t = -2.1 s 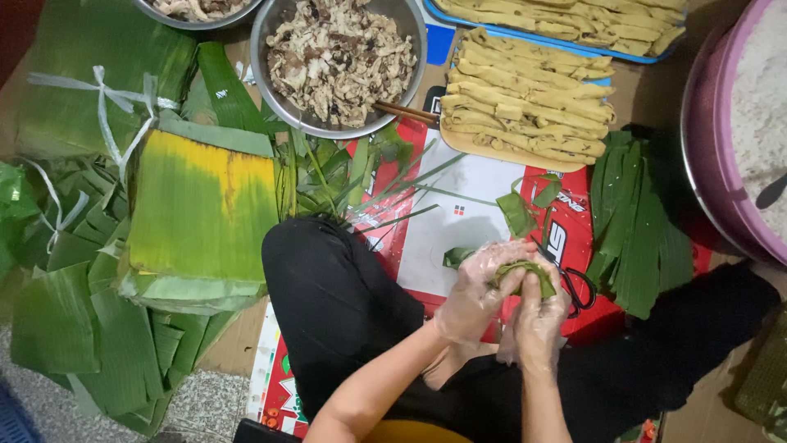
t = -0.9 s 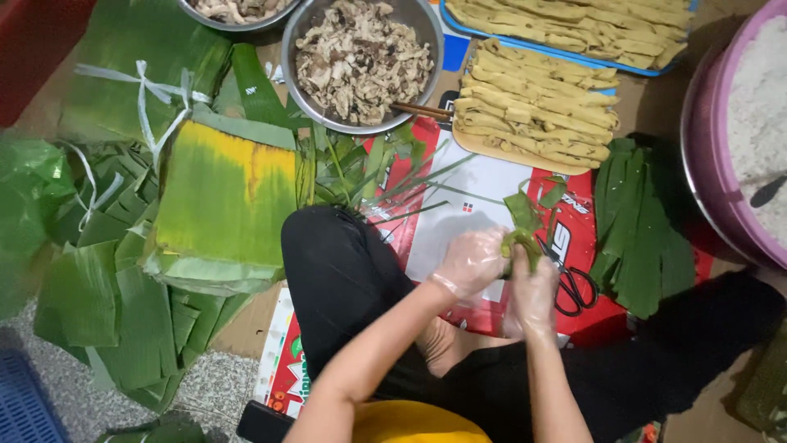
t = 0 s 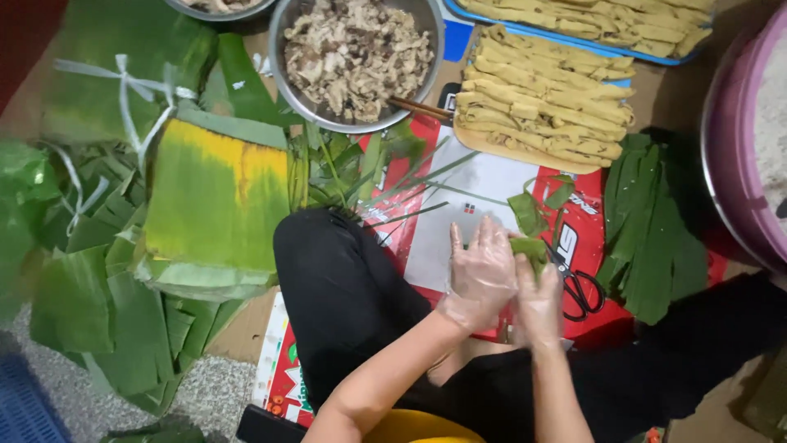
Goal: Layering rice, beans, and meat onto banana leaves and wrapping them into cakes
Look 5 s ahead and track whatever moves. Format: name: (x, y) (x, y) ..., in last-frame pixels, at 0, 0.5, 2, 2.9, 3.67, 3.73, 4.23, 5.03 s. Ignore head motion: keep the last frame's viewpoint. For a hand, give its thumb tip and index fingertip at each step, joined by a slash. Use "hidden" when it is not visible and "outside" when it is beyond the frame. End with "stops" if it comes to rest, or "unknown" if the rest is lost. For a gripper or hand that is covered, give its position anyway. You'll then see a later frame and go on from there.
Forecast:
banana-leaf cake roll: (525, 252) (522, 253) (531, 258) (512, 264) (508, 268) (510, 269) (522, 278) (511, 269)
banana leaf strip: hidden hidden hidden (551, 274) (529, 257) (524, 255) (523, 277) (513, 268)
left hand: (516, 251)/(506, 224) (510, 251)/(526, 217) (540, 253)/(526, 247) (534, 274)/(527, 249) (524, 271)/(526, 258) (530, 272)/(521, 249) (533, 274)/(535, 255) (517, 287)/(516, 253)
right hand: (516, 251)/(514, 258) (530, 278)/(527, 263) (535, 276)/(555, 252) (553, 312)/(586, 267) (529, 284)/(538, 277) (528, 286)/(539, 274) (505, 300)/(502, 305) (645, 256)/(678, 263)

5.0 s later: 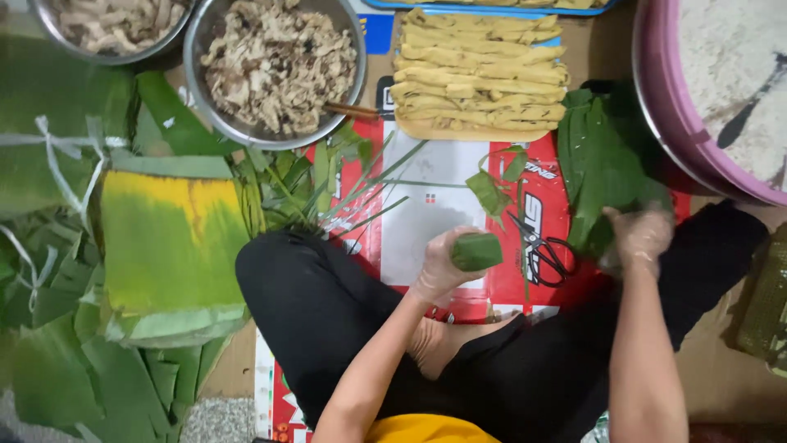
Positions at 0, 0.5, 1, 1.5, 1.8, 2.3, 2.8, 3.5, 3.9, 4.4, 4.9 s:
banana-leaf cake roll: (475, 252) (466, 254) (447, 255) (427, 255) (429, 255) (479, 258) (482, 263) (485, 254) (490, 253) (467, 256) (459, 248)
banana leaf strip: (611, 197) (471, 265) (452, 260) (452, 268) (458, 267) (465, 266) (487, 261) (491, 252) (494, 251) (467, 255) (455, 244)
left hand: (483, 268)/(476, 235) (481, 277)/(478, 240) (478, 273)/(470, 234) (479, 268)/(474, 232) (485, 264)/(470, 236) (475, 258)/(470, 233) (465, 256)/(468, 233) (455, 255)/(462, 246) (383, 174)/(386, 179) (493, 305)/(502, 240) (487, 274)/(473, 229)
right hand: (608, 211)/(640, 212) (513, 261)/(500, 249) (506, 255)/(498, 230) (483, 262)/(482, 257) (475, 265)/(483, 255) (456, 257)/(487, 243) (455, 256)/(487, 250) (446, 258)/(467, 242) (460, 255)/(482, 241) (439, 283)/(464, 234) (645, 385)/(644, 381)

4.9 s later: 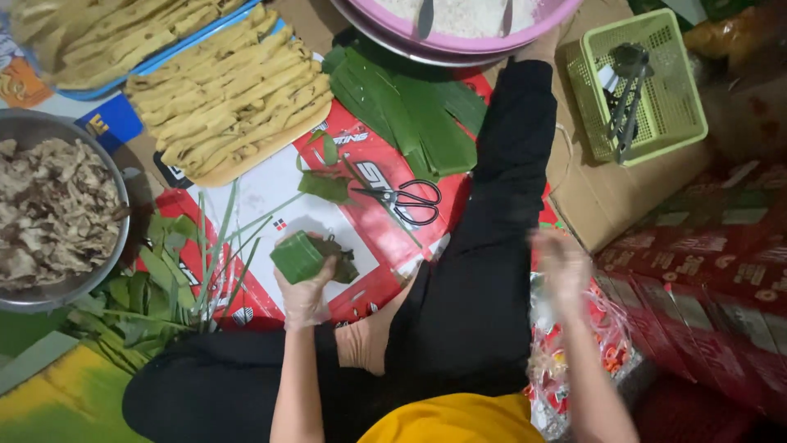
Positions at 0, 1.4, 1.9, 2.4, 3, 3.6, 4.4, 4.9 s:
banana-leaf cake roll: (303, 258) outside outside outside (146, 442) outside (160, 407) (96, 435)
banana leaf strip: (296, 257) (343, 241) (370, 238) (377, 242) (391, 235) hidden hidden hidden
white plastic string: hidden (395, 226) (417, 233) (403, 295) (403, 216) (375, 263) (372, 277) (360, 271)
left hand: (343, 261)/(303, 234) (363, 268)/(334, 215) (382, 269)/(358, 220) (378, 259)/(361, 229) (402, 266)/(372, 229) (361, 233)/(337, 218) (310, 245)/(299, 238) (326, 260)/(294, 226)
right hand: (527, 247)/(526, 245) (397, 224)/(400, 219) (368, 219)/(353, 219) (440, 334)/(427, 324) (348, 199)/(348, 197) (378, 302)/(381, 290) (389, 293)/(383, 293) (378, 294)/(372, 296)

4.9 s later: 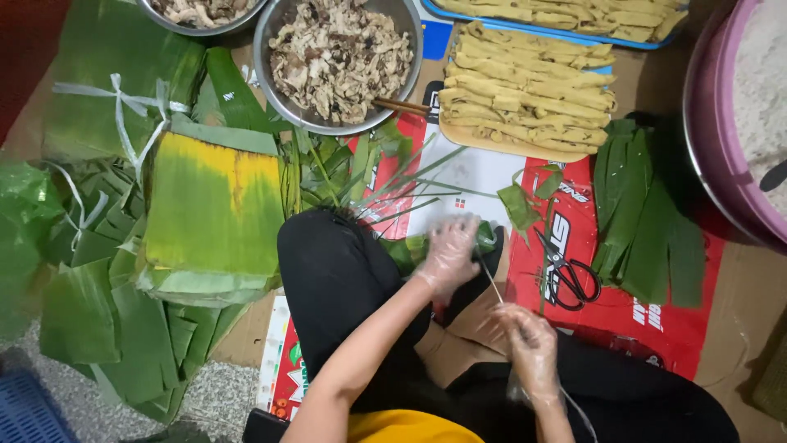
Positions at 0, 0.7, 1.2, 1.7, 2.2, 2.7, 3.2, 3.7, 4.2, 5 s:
banana-leaf cake roll: (450, 244) (467, 238) (431, 259) (484, 248) (428, 254) stops
black scissors: (559, 267) (559, 267) (559, 267) (559, 267) (559, 267) (559, 267) (559, 267) (559, 267) (559, 267) (571, 283)
white plastic string: (497, 292) (511, 273) (490, 256) (482, 282) (477, 310) (480, 281) (499, 260) (480, 303) (477, 288) (495, 294)
left hand: (469, 259)/(476, 216) (480, 233)/(480, 235) (495, 255)/(484, 253) (492, 258)/(489, 251) (497, 273)/(502, 264) (479, 249)/(472, 252) (488, 259)/(483, 258) (485, 261)/(483, 261) (482, 250)/(483, 253) (447, 259)/(446, 252)
right hand: (502, 321)/(495, 318) (530, 292)/(524, 296) (504, 249)/(495, 250) (500, 265)/(496, 267) (501, 272)/(494, 248) (497, 271)/(492, 267) (509, 237)/(506, 242) (501, 279)/(494, 266) (484, 243)/(480, 241) (559, 309)/(564, 291)

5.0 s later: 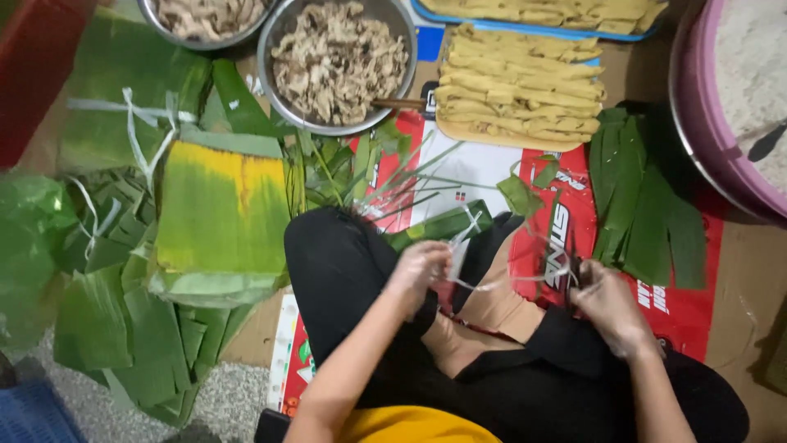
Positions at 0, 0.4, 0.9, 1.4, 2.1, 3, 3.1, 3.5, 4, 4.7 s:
banana-leaf cake roll: (445, 226) (445, 226) (445, 226) (443, 231) (453, 226) (499, 258) (499, 262) (479, 239) (480, 239) (485, 246)
black scissors: (573, 271) (516, 265) (540, 254) (581, 250) stops
white plastic string: (498, 283) (473, 279) (532, 343) (596, 239) (636, 219) stops
left hand: (450, 252)/(449, 246) (428, 236)/(429, 233) (494, 334)/(496, 324) (440, 235)/(432, 216) (412, 248)/(412, 235) (524, 286)/(525, 227) (523, 295)/(524, 234) (501, 249)/(488, 210) (502, 260)/(484, 219) (486, 262)/(491, 226)
right hand: (562, 298)/(567, 281) (521, 293)/(540, 268) (543, 267)/(551, 262) (619, 278)/(609, 274) (433, 243)/(423, 218) (476, 272)/(482, 255) (481, 273)/(491, 256) (455, 246)/(479, 228) (463, 270)/(481, 239) (580, 284)/(591, 263)

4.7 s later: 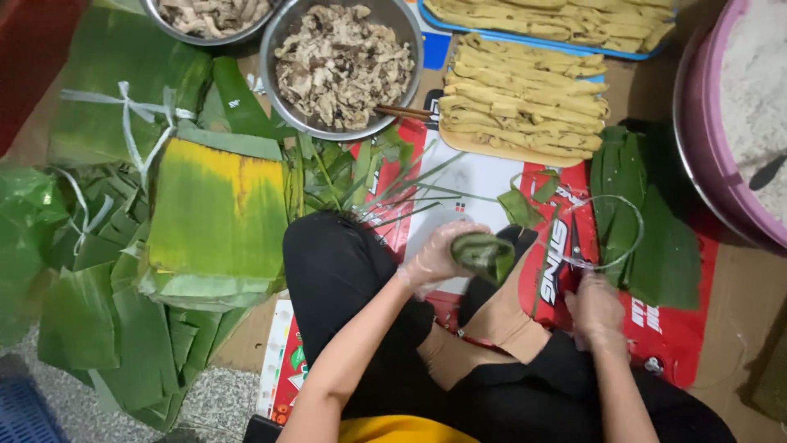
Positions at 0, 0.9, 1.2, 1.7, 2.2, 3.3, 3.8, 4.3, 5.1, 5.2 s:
banana-leaf cake roll: (482, 256) (473, 225) (473, 226) (469, 237) (474, 246) (460, 254) (463, 257) (477, 245) (475, 238) (469, 234)
black scissors: (575, 258) (551, 260) (540, 251) (526, 254) (551, 244) (565, 275) stops
dark-handled metal spoon: (770, 172) hidden hidden hidden hidden outside outside hidden hidden hidden
small metal ladle: outside outside outside outside outside outside outside (709, 151) (457, 224) (487, 210)
left hand: (482, 272)/(490, 235) (477, 243)/(485, 217) (477, 241)/(483, 222) (480, 255)/(490, 233) (467, 270)/(479, 225) (468, 279)/(479, 238) (474, 285)/(485, 242) (478, 272)/(483, 225) (473, 266)/(476, 216) (471, 264)/(475, 213)
right hand: (575, 294)/(587, 273) (543, 312)/(577, 238) (554, 284)/(558, 248) (538, 281)/(539, 238) (544, 266)/(551, 248) outside outside outside (559, 316)/(551, 300) (610, 291)/(601, 279)

